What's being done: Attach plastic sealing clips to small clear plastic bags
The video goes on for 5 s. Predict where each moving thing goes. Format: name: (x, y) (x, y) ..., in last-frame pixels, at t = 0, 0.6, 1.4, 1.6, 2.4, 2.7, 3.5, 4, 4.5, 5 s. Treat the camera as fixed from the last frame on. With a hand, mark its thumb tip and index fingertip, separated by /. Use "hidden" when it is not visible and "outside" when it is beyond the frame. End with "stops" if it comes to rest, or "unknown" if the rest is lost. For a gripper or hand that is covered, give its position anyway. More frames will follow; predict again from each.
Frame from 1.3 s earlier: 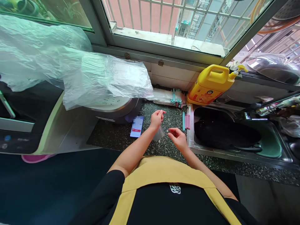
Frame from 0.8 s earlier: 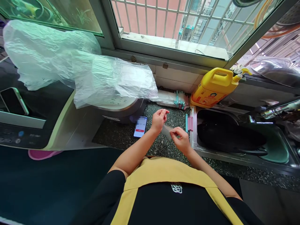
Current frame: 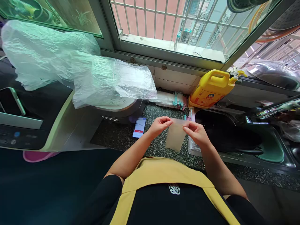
long clear plastic bag: (176, 134) (170, 119) (165, 127) (168, 128) (170, 127) (169, 126) (149, 93) (121, 79) stops
left hand: (174, 122)/(172, 124) (170, 117)/(165, 121) (167, 114)/(162, 121) (162, 112)/(158, 119) (166, 114)/(163, 119) (167, 116)/(164, 120) (117, 64)/(118, 72) (90, 52)/(91, 56) (92, 60)/(91, 63) (92, 48)/(86, 45)
right hand: (182, 127)/(186, 131) (173, 125)/(174, 124) (171, 122)/(171, 126) (177, 121)/(176, 124) (174, 123)/(173, 123) (168, 125)/(169, 123) (176, 86)/(176, 89) (150, 73)/(150, 76) (147, 77)/(147, 79) (159, 74)/(158, 77)

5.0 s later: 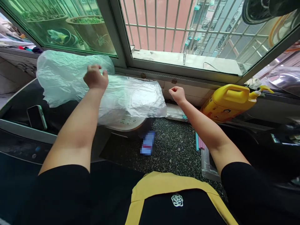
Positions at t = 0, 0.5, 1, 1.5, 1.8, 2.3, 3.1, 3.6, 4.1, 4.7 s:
teal sealing clip: (186, 112) (186, 112) (186, 112) (186, 112) (186, 111) (186, 113) (192, 123) (186, 141) (183, 147) (178, 146)
small folded clear plastic bag: hidden hidden hidden hidden (182, 113) (181, 114) (187, 126) (183, 146) (178, 153) (176, 156)
left hand: (107, 71)/(102, 69) (192, 102)/(191, 103) (166, 141)/(162, 134) (178, 120)/(177, 115) (182, 106)/(181, 105) (186, 106)/(184, 105) (188, 114)/(185, 111) (182, 135)/(178, 130) (179, 141)/(175, 138) (177, 144)/(174, 142)
right hand: (169, 90)/(169, 92) (203, 104)/(202, 106) (191, 118)/(190, 120) (189, 118)/(188, 119) (185, 117)/(188, 118) (185, 117)/(187, 119) (194, 130)/(196, 133) (193, 152)/(196, 154) (186, 152)/(187, 149) (180, 149)/(181, 148)

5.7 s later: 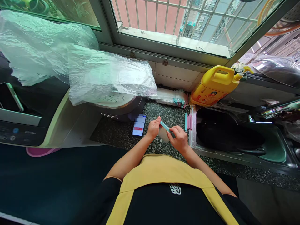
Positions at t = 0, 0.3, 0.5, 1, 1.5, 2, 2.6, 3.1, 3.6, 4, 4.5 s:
teal sealing clip: (165, 127) (165, 127) (165, 127) (165, 126) (165, 124) (165, 123) (166, 123) (173, 127) (178, 128) (180, 128) (182, 129)
small folded clear plastic bag: (164, 134) (164, 134) (164, 134) (164, 134) (164, 133) (164, 134) (163, 132) (164, 128) (163, 125) (163, 125) (165, 126)
left hand: (160, 116)/(160, 126) (160, 116)/(160, 126) (160, 116)/(160, 125) (160, 114)/(161, 124) (162, 121)/(162, 125) (165, 125)/(164, 125) (163, 123)/(162, 124) (161, 121)/(160, 121) (159, 118)/(157, 119) stops
right hand: (169, 131)/(169, 131) (169, 131)/(169, 131) (169, 132)/(168, 131) (169, 131)/(169, 131) (169, 129)/(169, 130) (169, 129)/(169, 130) (171, 127)/(171, 127) (177, 127)/(177, 126) (187, 130)/(186, 127) (193, 133)/(192, 130) (196, 134)/(195, 132)

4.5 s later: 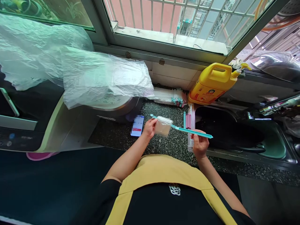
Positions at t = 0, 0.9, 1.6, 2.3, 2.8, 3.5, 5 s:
teal sealing clip: (180, 129) (183, 130) (185, 132) (185, 132) (189, 130) (185, 134) (174, 133)
small folded clear plastic bag: (164, 126) (165, 126) (166, 127) (166, 127) (162, 128) (161, 125) (156, 128)
right hand: (194, 134)/(193, 132) (177, 131)/(179, 125) (179, 131)/(178, 129) (179, 130)/(179, 128) (182, 129)/(183, 126) (179, 133)/(179, 131) (172, 134)/(171, 131)

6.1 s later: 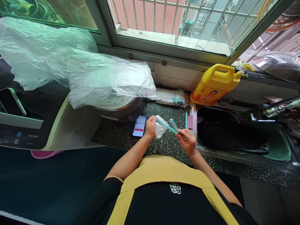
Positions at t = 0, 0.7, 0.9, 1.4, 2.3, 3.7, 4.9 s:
left hand: (156, 116)/(156, 121) (155, 114)/(160, 119) (153, 114)/(161, 118) (163, 117)/(162, 119) (167, 121)/(165, 123) (167, 122)/(164, 126) (166, 121)/(163, 125)
right hand: (177, 134)/(176, 131) (175, 134)/(173, 131) (175, 134)/(173, 131) (174, 134)/(173, 132) (170, 134)/(169, 135) (169, 134)/(169, 137) (169, 134)/(169, 134)

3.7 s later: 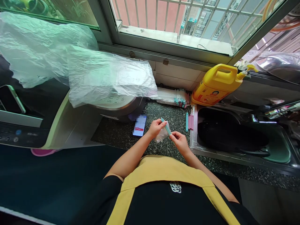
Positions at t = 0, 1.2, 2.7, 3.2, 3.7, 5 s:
teal sealing clip: (167, 127) (167, 127) hidden (187, 118) (187, 118) (188, 120)
small folded clear plastic bag: (162, 133) (162, 132) (170, 132) (170, 132) (170, 132) (168, 127)
left hand: (167, 122)/(164, 126) (167, 122)/(164, 125) (173, 123)/(173, 126) (172, 123)/(172, 126) (172, 123)/(172, 126) (167, 116)/(166, 118)

